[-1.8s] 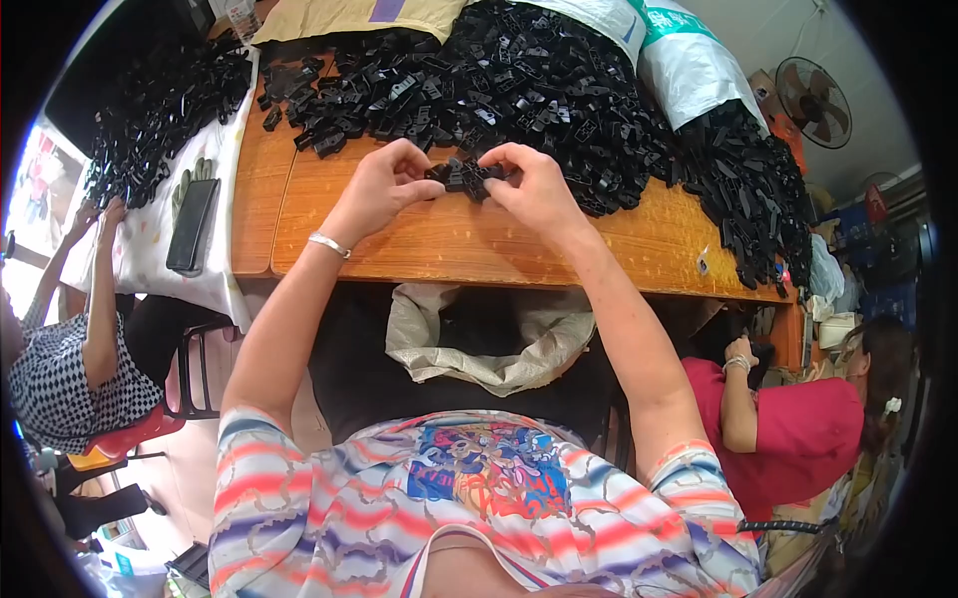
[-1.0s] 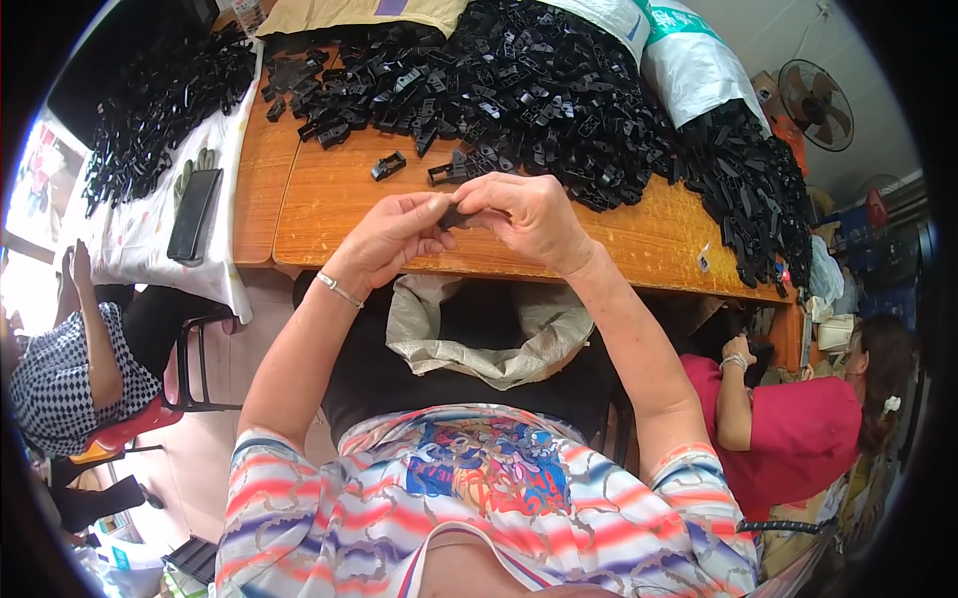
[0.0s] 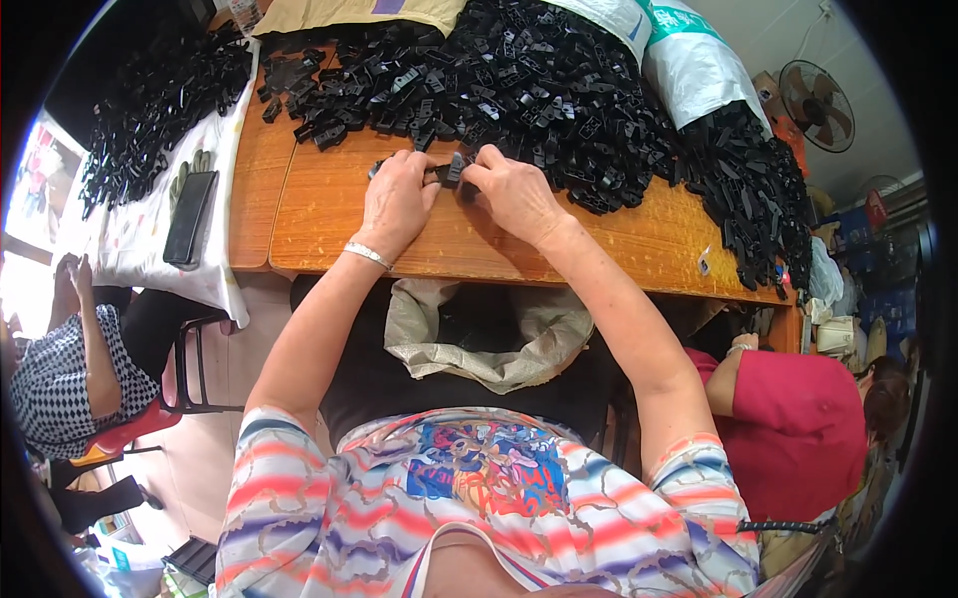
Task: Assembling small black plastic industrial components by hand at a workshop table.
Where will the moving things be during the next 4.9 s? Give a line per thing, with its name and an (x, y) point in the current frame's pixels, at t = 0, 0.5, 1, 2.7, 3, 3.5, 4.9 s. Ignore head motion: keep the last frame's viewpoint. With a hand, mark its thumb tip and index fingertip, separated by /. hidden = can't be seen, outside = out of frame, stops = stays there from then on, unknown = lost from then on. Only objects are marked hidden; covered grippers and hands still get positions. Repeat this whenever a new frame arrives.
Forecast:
black plastic frame piece: (436, 175) (421, 177) (439, 210) hidden hidden hidden hidden
black plastic insert piece: (467, 188) (464, 197) (457, 205) hidden hidden hidden hidden
black plastic frame piece: (455, 167) (455, 167) (455, 167) (446, 192) (454, 211) hidden hidden
black plastic frame piece: (376, 169) (376, 169) (376, 169) (376, 169) (376, 169) (376, 169) (427, 185)
left hand: (433, 183)/(429, 162) (422, 188)/(419, 166) (444, 219)/(444, 194) (450, 204)/(444, 184) (453, 211)/(448, 200) (428, 224)/(422, 204) (428, 198)/(424, 173)
right hand: (481, 188)/(472, 178) (470, 202)/(465, 179) (458, 214)/(456, 195) (477, 196)/(469, 181) (467, 214)/(468, 197) (492, 235)/(498, 224) (482, 197)/(472, 185)

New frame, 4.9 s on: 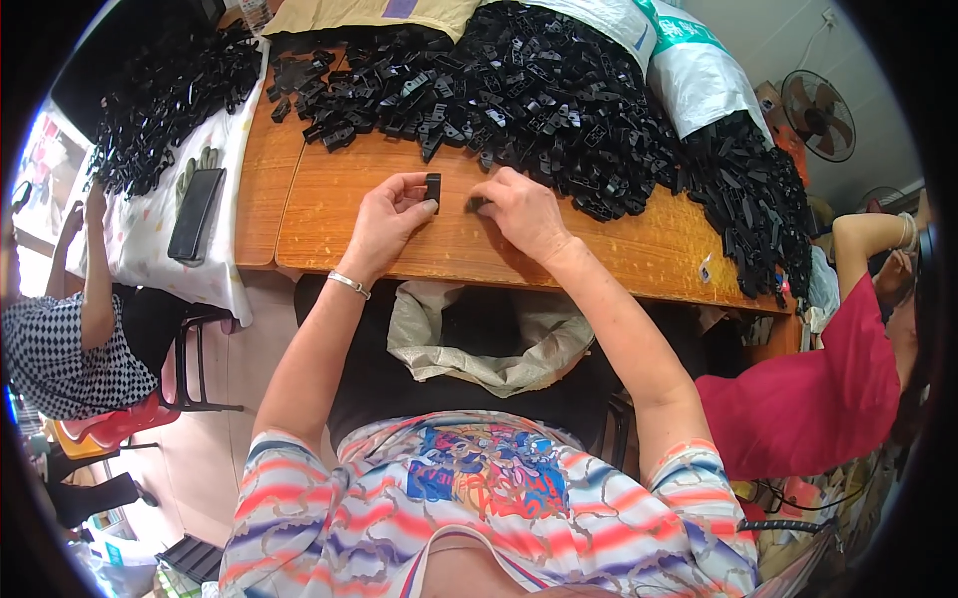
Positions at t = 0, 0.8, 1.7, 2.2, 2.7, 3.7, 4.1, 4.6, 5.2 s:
black plastic frame piece: (433, 188) (447, 191) (452, 202) (453, 204) hidden hidden hidden hidden hidden
black plastic insert piece: (477, 203) (464, 188) (468, 207) (469, 211) hidden hidden hidden hidden hidden
black plastic frame piece: hidden hidden hidden hidden hidden (447, 174) (442, 179) (452, 183) (450, 219)
black plastic insert piece: hidden hidden hidden hidden hidden (497, 196) (481, 192) (466, 188) (461, 224)
left hand: (432, 202)/(428, 177) (451, 207)/(447, 186) (454, 218)/(451, 196) (463, 222)/(457, 198) (473, 283)/(469, 255) (445, 183)/(438, 171) (442, 190)/(435, 167) (447, 191)/(446, 175) (461, 220)/(460, 209)
right hand: (485, 203)/(476, 191) (470, 201)/(467, 176) (474, 214)/(472, 193) (474, 223)/(472, 203) (498, 228)/(500, 217) (503, 201)/(496, 181) (483, 206)/(496, 192) (470, 199)/(476, 179) (457, 241)/(476, 223)

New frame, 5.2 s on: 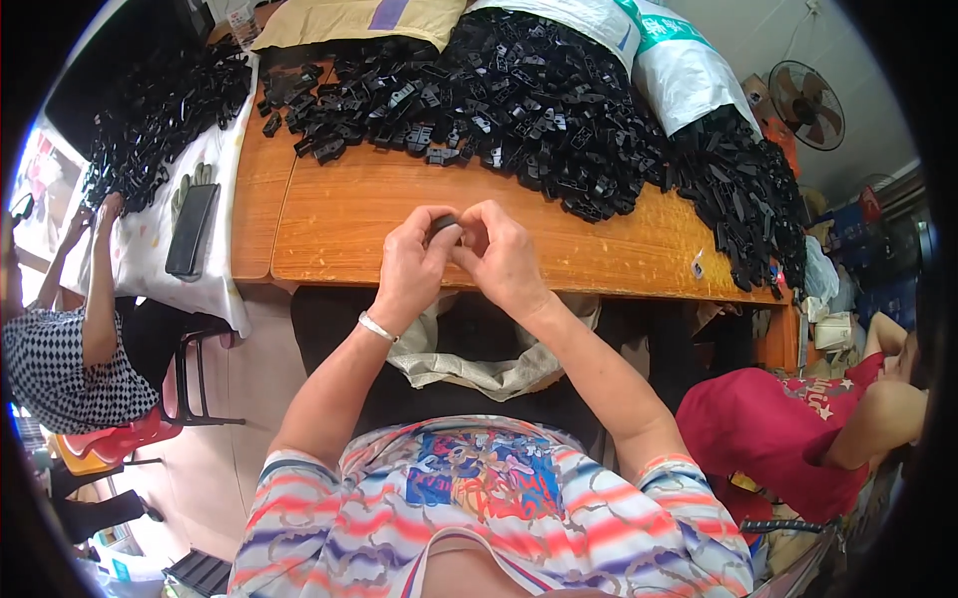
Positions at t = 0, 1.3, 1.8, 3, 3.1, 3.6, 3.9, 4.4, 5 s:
black plastic frame piece: hidden hidden hidden hidden hidden (429, 165) (425, 175) stops
black plastic insert piece: hidden hidden hidden hidden (528, 174) (500, 187) (503, 190) (495, 205) (484, 224)
left hand: (453, 226)/(452, 215) (439, 205)/(435, 191) (436, 206)/(431, 187) (445, 240)/(442, 225) (425, 173)/(424, 153) (427, 179)/(422, 163) (423, 185)/(421, 163) (412, 177)/(410, 173) (419, 197)/(416, 180)
right hand: (450, 247)/(468, 229) (485, 207)/(499, 195) (488, 208)/(481, 193) (538, 212)/(539, 194) (543, 179)/(536, 158) (499, 198)/(506, 182) (506, 194)/(507, 180) (497, 200)/(506, 191) (486, 235)/(490, 216)

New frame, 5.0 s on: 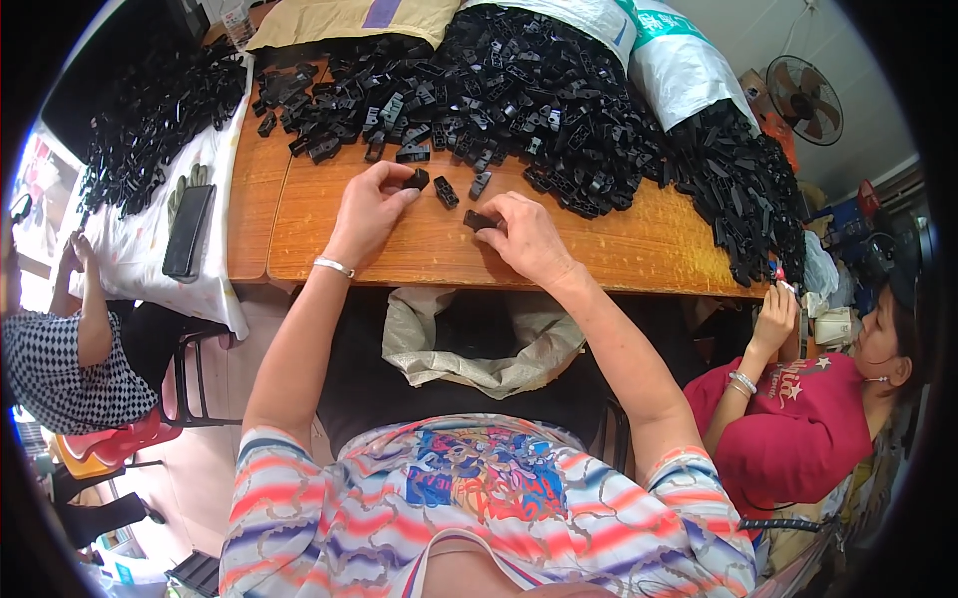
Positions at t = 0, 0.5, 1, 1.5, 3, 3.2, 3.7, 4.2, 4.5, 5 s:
black plastic frame piece: (415, 179) (439, 201) (432, 252) hidden hidden hidden hidden hidden hidden hidden
black plastic insert piece: (479, 221) (456, 205) (445, 258) hidden hidden hidden hidden hidden hidden hidden
black plastic frame piece: (413, 152) (413, 152) (413, 152) (414, 153) (432, 205) (444, 251) hidden hidden hidden hidden
black plastic insert piece: (446, 191) (446, 191) (446, 191) (441, 192) (449, 213) (452, 249) hidden hidden hidden hidden
black plastic frame piece: (376, 148) (376, 148) (376, 148) (376, 148) (376, 148) (376, 148) (358, 148) (419, 179) (433, 217) (448, 224)
black plastic insert piece: hidden hidden (516, 205) (516, 205) (516, 205) (516, 205) (503, 207) (449, 202) (445, 212) (455, 223)
left hand: (413, 196)/(410, 179) (442, 217)/(443, 188) (448, 259)/(450, 245) (410, 160)/(410, 142) (445, 212)/(444, 196) (452, 267)/(453, 249) (377, 154)/(359, 141) (399, 173)/(418, 160) (419, 191)/(452, 193) (438, 215)/(457, 215)
right hand: (481, 233)/(485, 214) (456, 221)/(464, 200) (444, 279)/(460, 257) (454, 193)/(444, 190) (447, 226)/(457, 210) (465, 257)/(476, 242) (506, 213)/(502, 195) (467, 217)/(469, 202) (468, 218)/(464, 211) (476, 225)/(469, 223)

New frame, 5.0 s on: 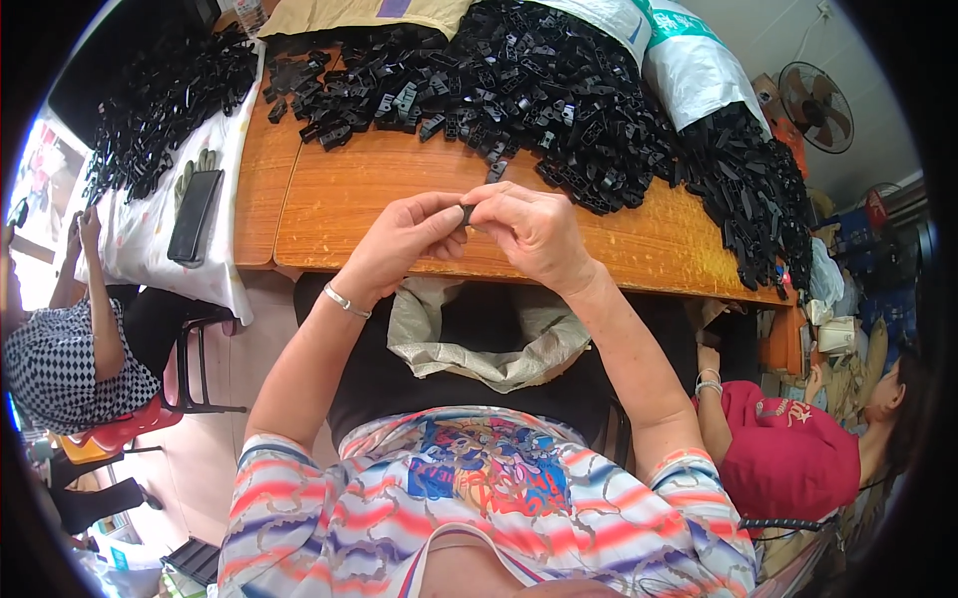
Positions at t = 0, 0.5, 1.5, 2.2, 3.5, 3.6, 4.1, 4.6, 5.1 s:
black plastic frame piece: (463, 214) (466, 271) hidden hidden hidden hidden hidden hidden hidden
black plastic insert piece: (469, 214) (479, 274) hidden hidden hidden hidden hidden hidden hidden
black plastic frame piece: (430, 127) (430, 127) (439, 131) (449, 168) hidden hidden hidden hidden hidden
black plastic insert piece: (495, 172) (495, 172) (497, 198) (467, 173) hidden hidden hidden hidden hidden
black plastic frame piece: hidden hidden hidden hidden (336, 139) (336, 136) (393, 163) (421, 198) (425, 205)
black plastic insert piece: hidden hidden hidden hidden (496, 164) (489, 169) (477, 203) (463, 203) (444, 203)
left hand: (451, 205)/(470, 206) (469, 278)/(475, 257) (440, 140)/(428, 131) (445, 179)/(449, 160) (340, 153)/(333, 138) (333, 144)/(328, 131) (384, 170)/(386, 155) (411, 206)/(406, 186) (424, 219)/(417, 201)
right hand: (489, 217)/(483, 214) (486, 216)/(487, 207) (497, 204)/(500, 190) (470, 188)/(471, 163) (506, 170)/(499, 152) (496, 173)/(495, 157) (483, 198)/(488, 189) (471, 214)/(470, 195) (449, 207)/(441, 190)

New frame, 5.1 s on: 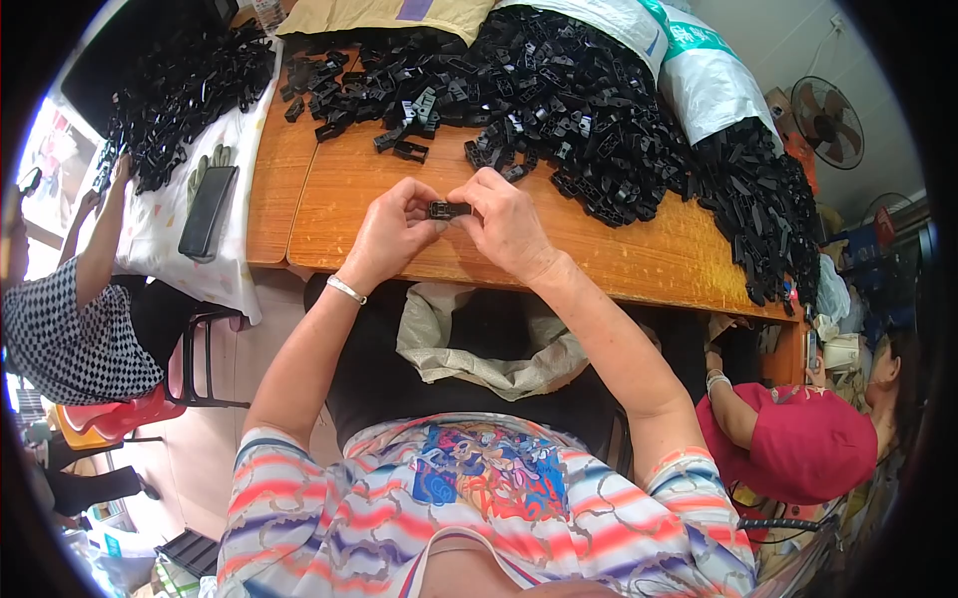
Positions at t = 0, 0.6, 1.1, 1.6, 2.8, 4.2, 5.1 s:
black plastic frame piece: (440, 211) (456, 266) hidden hidden hidden hidden hidden
black plastic insert piece: (460, 209) (471, 269) hidden hidden hidden hidden hidden
black plastic frame piece: (410, 151) (410, 151) (414, 152) (447, 177) (462, 193) hidden hidden
black plastic insert piece: hidden hidden (507, 171) (491, 189) (477, 195) hidden hidden
black plastic frame piece: hidden hidden hidden hidden hidden (384, 137) (415, 181)
black plastic insert piece: hidden hidden hidden hidden hidden (465, 158) (438, 178)
left hand: (438, 224)/(432, 206) (457, 275)/(457, 261) (407, 160)/(412, 138) (447, 181)/(450, 167) (457, 202)/(462, 183) (384, 144)/(380, 130) (427, 193)/(428, 170)
right hand: (464, 214)/(456, 197) (469, 288)/(472, 265) (515, 181)/(508, 166) (490, 180)/(487, 177) (478, 210)/(482, 185) (478, 152)/(467, 147) (439, 187)/(440, 171)

